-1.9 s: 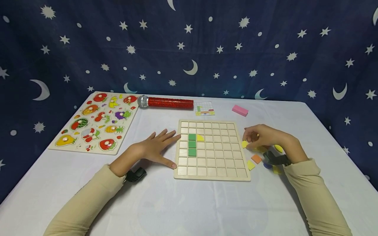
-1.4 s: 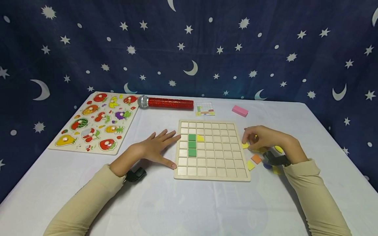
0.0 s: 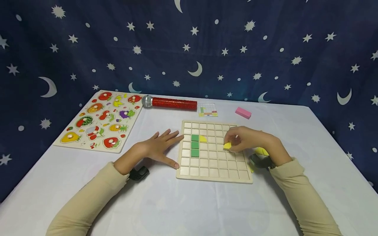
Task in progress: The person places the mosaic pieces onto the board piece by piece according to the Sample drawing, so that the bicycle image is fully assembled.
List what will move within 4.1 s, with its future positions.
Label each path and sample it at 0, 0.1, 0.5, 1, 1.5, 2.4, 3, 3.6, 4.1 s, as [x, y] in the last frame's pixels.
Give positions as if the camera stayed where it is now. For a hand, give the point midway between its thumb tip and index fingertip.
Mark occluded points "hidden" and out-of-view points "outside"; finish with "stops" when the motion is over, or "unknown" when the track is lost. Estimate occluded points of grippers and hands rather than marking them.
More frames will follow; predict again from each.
yellow quarter-circle mosaic piece: [227, 146] [224, 146] [211, 149] [197, 155] [190, 159] [185, 161] stops
right hand: [230, 149] [227, 149] [214, 152] [200, 158] [191, 162] [187, 164] [195, 160] [224, 153] [241, 148]

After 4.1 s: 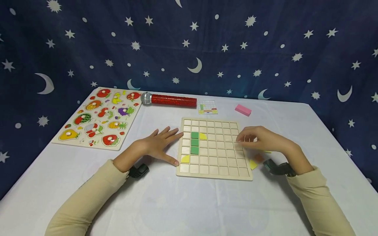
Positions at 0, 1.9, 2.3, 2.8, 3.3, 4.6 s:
yellow quarter-circle mosaic piece: hidden hidden [266, 150] [262, 147] [259, 145] [221, 152]
right hand: [241, 145] [259, 149] [266, 152] [263, 150] [257, 150] [225, 157]

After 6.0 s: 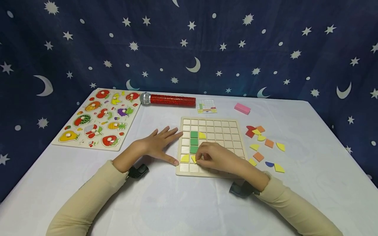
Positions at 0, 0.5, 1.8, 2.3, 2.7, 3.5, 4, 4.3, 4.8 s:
right hand: [198, 163] [195, 162] [237, 143] [251, 143] [256, 148] [253, 148] stops

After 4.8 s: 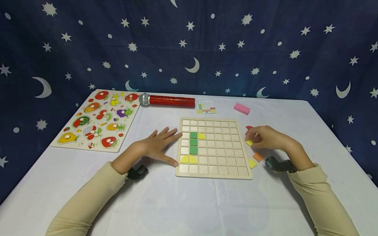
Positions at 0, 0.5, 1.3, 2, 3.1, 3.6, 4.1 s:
yellow quarter-circle mosaic piece: [249, 142] [243, 143] [230, 151] [211, 159] [187, 168] stops
right hand: [251, 146] [245, 145] [231, 154] [212, 162] [187, 173] [185, 171] [189, 170]

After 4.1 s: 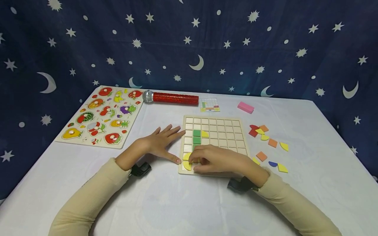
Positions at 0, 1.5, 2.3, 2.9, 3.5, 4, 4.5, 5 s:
yellow quarter-circle mosaic piece: [256, 161] hidden [255, 160] [256, 148] [257, 148] [255, 147] stops
right hand: [192, 168] [243, 158] [258, 162] [258, 151] [258, 149] [256, 151] [253, 151] [252, 151]

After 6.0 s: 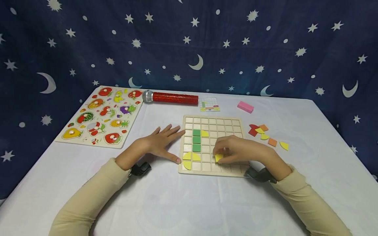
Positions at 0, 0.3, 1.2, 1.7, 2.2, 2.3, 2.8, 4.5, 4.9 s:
yellow quarter-circle mosaic piece: [219, 157] [210, 163] [195, 165] stops
right hand: [218, 162] [209, 168] [196, 170] [197, 169] [207, 163] [211, 161] [233, 157] [260, 155] [258, 155]

